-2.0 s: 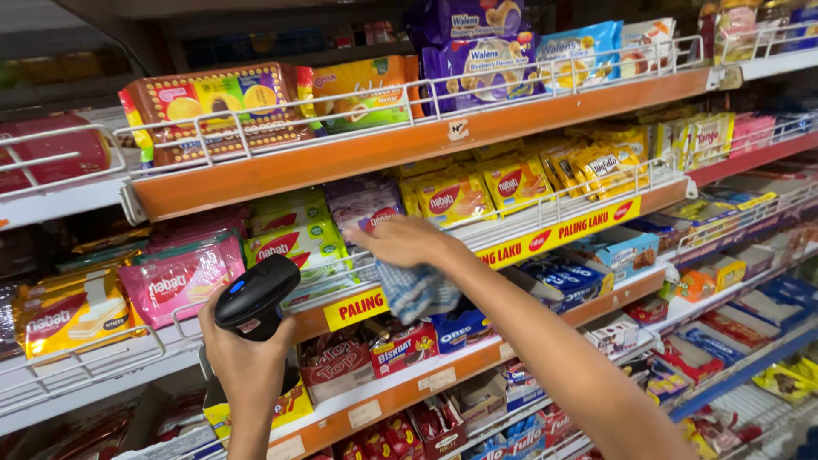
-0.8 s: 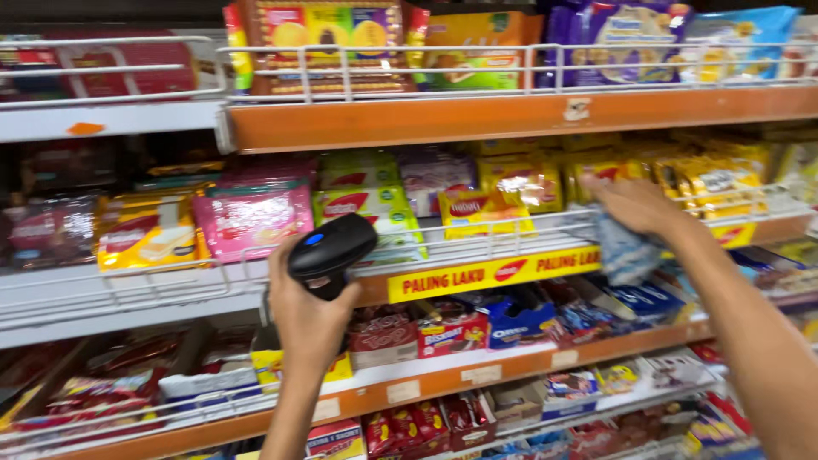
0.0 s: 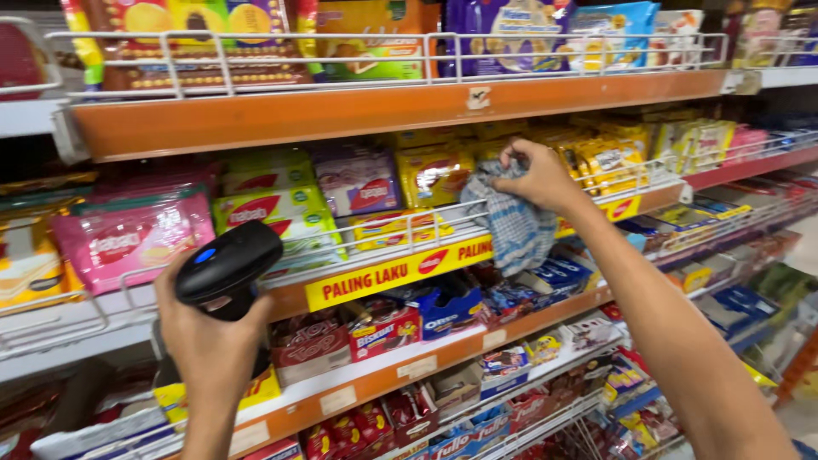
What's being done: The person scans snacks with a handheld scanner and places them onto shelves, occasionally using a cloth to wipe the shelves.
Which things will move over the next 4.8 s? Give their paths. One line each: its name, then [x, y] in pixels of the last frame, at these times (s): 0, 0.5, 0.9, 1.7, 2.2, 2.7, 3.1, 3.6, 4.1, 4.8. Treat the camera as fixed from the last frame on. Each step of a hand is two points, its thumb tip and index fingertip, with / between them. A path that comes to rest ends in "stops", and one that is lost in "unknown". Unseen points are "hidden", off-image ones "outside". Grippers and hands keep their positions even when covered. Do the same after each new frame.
black handheld barcode scanner: [229, 270] [227, 273] [227, 269] outside outside outside outside [280, 259] [269, 260] [271, 262]
blue and white checked cloth: [514, 222] [566, 231] [524, 245] outside outside outside outside stops
yellow Nabati wafer pack: [399, 230] [399, 230] [399, 230] [399, 230] [399, 230] [399, 230] [399, 230] [386, 249] [401, 217] [434, 187]
left hand: [263, 295]/[194, 253] [261, 293]/[192, 253] [262, 291]/[197, 251] outside outside outside outside [312, 296]/[283, 271] [306, 290]/[292, 277] [311, 293]/[300, 280]
right hand: [493, 187]/[509, 173] [515, 179]/[528, 187] [466, 189]/[472, 198] [270, 454]/[270, 442] outside [33, 451]/[34, 391] [244, 406]/[253, 393] [377, 245]/[375, 225] [409, 211]/[406, 186] [435, 192]/[439, 184]

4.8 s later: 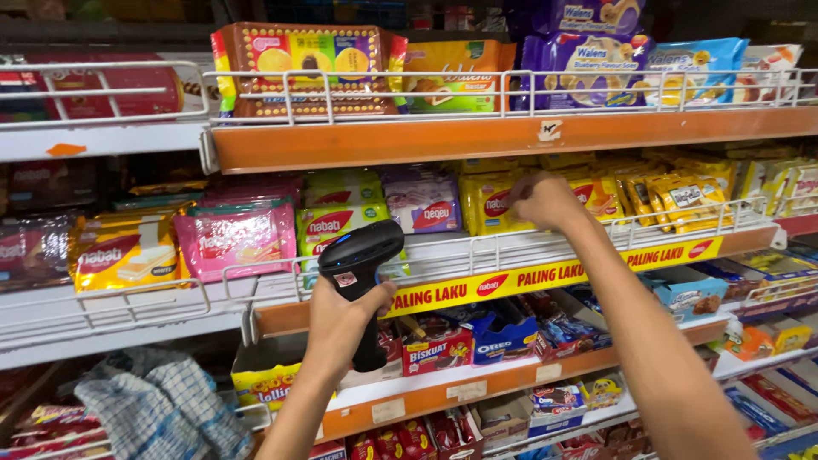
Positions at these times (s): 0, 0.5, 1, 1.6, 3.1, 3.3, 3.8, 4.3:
black handheld barcode scanner: [360, 258] [275, 445] outside outside outside outside outside outside
left hand: [392, 289]/[382, 276] outside/[226, 431] outside outside outside outside outside outside
right hand: [504, 210]/[508, 202] outside outside outside outside outside outside outside

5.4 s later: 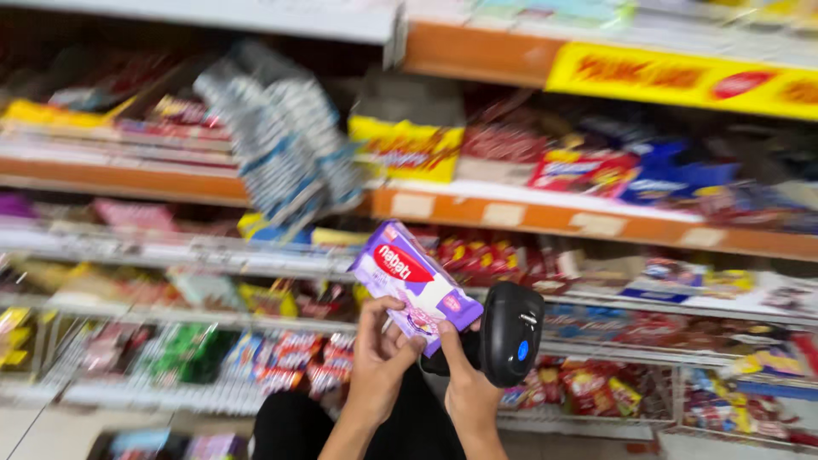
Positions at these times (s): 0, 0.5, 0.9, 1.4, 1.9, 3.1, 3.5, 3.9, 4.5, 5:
black handheld barcode scanner: [509, 333] [765, 153] outside outside outside [802, 31] [810, 37] outside outside [789, 70]
purple Nabati wafer pack: [414, 285] [696, 119] outside outside outside outside outside outside outside outside
left hand: [424, 340]/[401, 299] [571, 155]/[615, 30] outside outside [615, 7]/outside [532, 26]/outside [525, 35]/outside outside outside outside
right hand: [442, 328]/[465, 320] [652, 156]/[682, 144] outside [791, 59]/[813, 26] [782, 49]/[791, 34] [726, 66]/[731, 57] [729, 68]/[736, 57] [743, 62]/[750, 54] [750, 75]/[757, 71] [713, 93]/[721, 84]

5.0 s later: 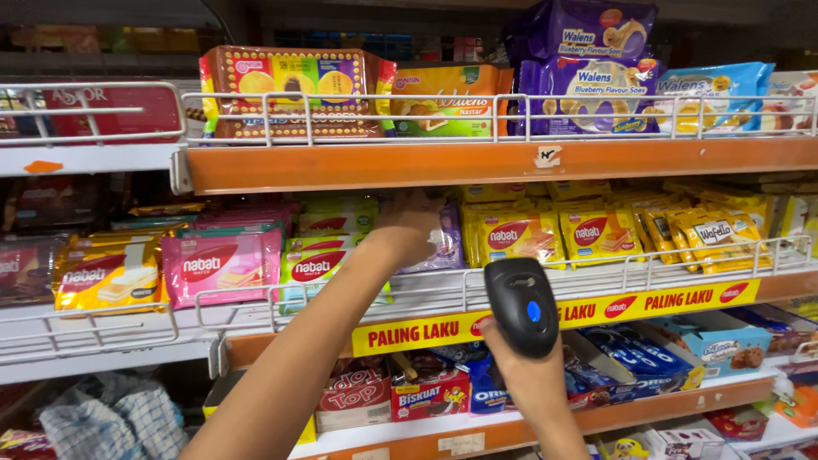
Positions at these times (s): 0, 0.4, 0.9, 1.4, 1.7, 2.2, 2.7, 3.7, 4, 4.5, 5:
black handheld barcode scanner: [521, 307] [425, 389] outside outside outside outside outside outside outside outside outside
purple Nabati wafer pack: [428, 239] [420, 256] hidden hidden hidden hidden hidden hidden hidden hidden hidden
left hand: [431, 250]/[447, 200] [352, 282]/[361, 268] outside outside outside outside outside outside outside outside outside
right hand: [485, 325]/[490, 317] [392, 418]/[401, 380] outside outside outside outside outside outside outside outside outside

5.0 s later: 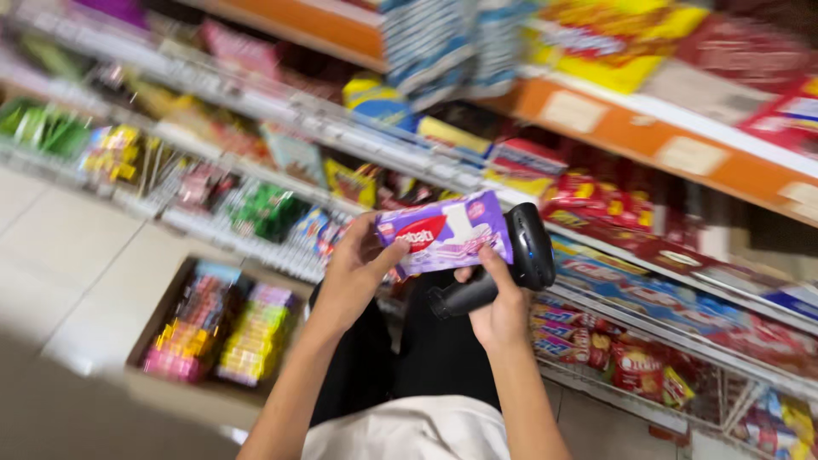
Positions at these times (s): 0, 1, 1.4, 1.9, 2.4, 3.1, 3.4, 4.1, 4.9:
black handheld barcode scanner: [524, 253] outside outside outside [517, 140] [266, 315] [287, 312] [286, 314] [276, 314]
purple Nabati wafer pack: [444, 235] outside outside outside hidden hidden hidden hidden hidden
left hand: [406, 246]/[397, 219] outside outside outside [447, 91]/[455, 78] [274, 385]/[269, 383] [301, 394]/[285, 392] [306, 374]/[294, 380] [292, 379]/[288, 382]
right hand: [484, 252]/[486, 240] outside outside outside [486, 178]/[492, 158] [280, 321]/[273, 314] [297, 320]/[297, 313] [292, 322]/[294, 315] [283, 326]/[287, 316]

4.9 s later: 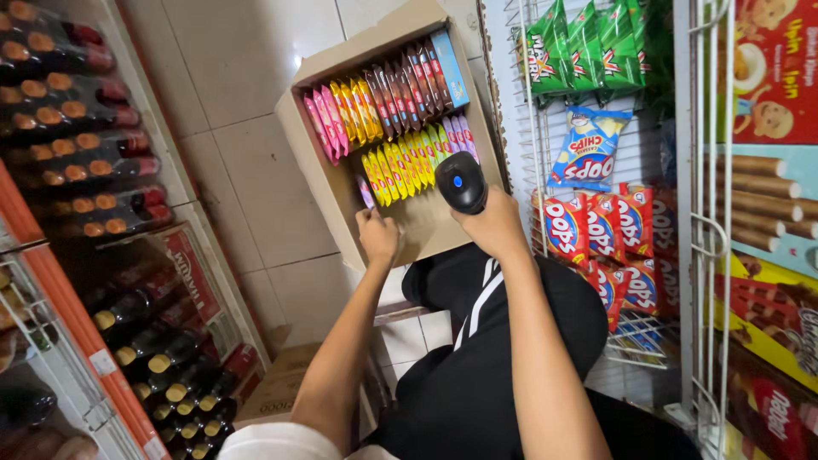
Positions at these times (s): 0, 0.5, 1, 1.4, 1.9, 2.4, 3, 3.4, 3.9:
black handheld barcode scanner: [461, 183] [536, 178] [798, 362] outside outside hidden hidden hidden hidden
purple Nabati wafer pack: [367, 194] [457, 198] [729, 428] outside outside outside hidden hidden hidden
left hand: [386, 221]/[379, 215] [448, 259]/[438, 212] [585, 427]/[529, 281] outside/[735, 413] outside outside outside unknown
right hand: [455, 209]/[468, 199] [502, 182]/[501, 171] [680, 350]/[676, 340] outside outside unknown

